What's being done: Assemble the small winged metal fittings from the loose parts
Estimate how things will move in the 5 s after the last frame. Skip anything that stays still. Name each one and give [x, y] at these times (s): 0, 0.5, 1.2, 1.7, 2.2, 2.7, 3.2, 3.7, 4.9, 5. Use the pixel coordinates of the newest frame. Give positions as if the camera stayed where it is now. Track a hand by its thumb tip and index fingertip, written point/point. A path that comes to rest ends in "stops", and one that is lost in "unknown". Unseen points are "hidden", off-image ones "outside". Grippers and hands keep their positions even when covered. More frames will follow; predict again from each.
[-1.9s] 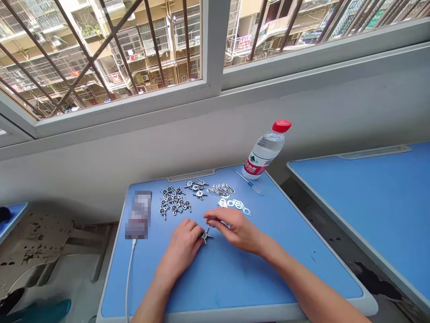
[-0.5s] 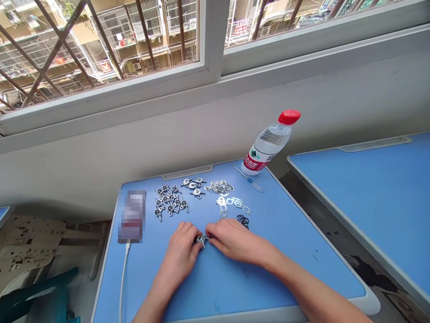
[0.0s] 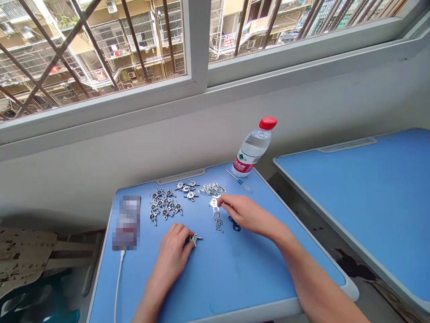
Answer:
small screwdriver: [227, 205] hidden hidden hidden hidden [206, 222] hidden hidden [196, 232] [196, 232]
right hand: [224, 205]/[219, 211] [226, 221]/[225, 228] [201, 232]/[198, 237] [200, 232]/[200, 241] [200, 233]/[201, 240] [200, 229]/[200, 234] [198, 235]/[200, 241] [197, 236]/[201, 242] [196, 227]/[195, 233] [195, 228]/[195, 235]

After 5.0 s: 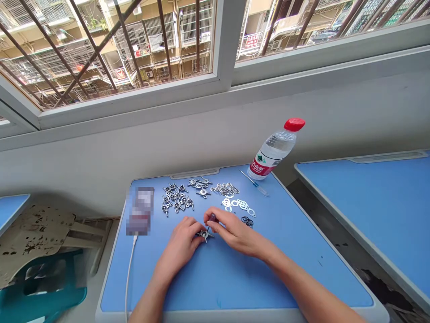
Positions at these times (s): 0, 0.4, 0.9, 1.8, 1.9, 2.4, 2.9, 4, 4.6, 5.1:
right hand: [209, 221]/[207, 227] [210, 222]/[208, 228] [207, 225]/[201, 227] [210, 228]/[194, 226] [209, 226]/[200, 228] [214, 222]/[203, 221] unknown

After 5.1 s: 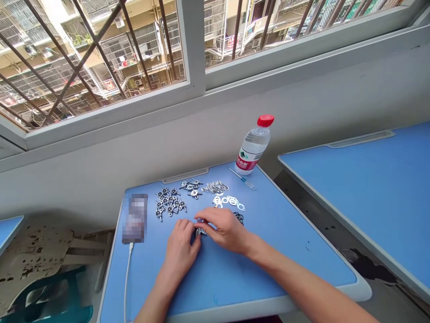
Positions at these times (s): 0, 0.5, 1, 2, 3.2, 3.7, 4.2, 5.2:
right hand: [198, 220]/[195, 223] [200, 221]/[193, 223] [201, 222]/[192, 224] [200, 222]/[187, 221] [198, 207]/[189, 203] [203, 214]/[191, 212] [198, 219]/[195, 226] [203, 213]/[202, 220]

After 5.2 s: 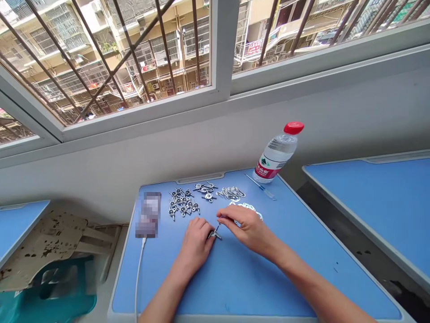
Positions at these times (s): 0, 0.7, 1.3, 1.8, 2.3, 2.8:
right hand: [221, 216]/[219, 223] [220, 222]/[208, 221] [218, 221]/[218, 228] [223, 222]/[206, 217] [218, 224]/[205, 222] [220, 218]/[215, 225]

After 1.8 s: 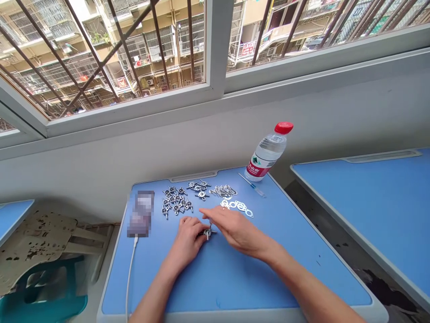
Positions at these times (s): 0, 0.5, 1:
right hand: [215, 220]/[199, 214] [210, 222]/[197, 220] [212, 216]/[207, 223]

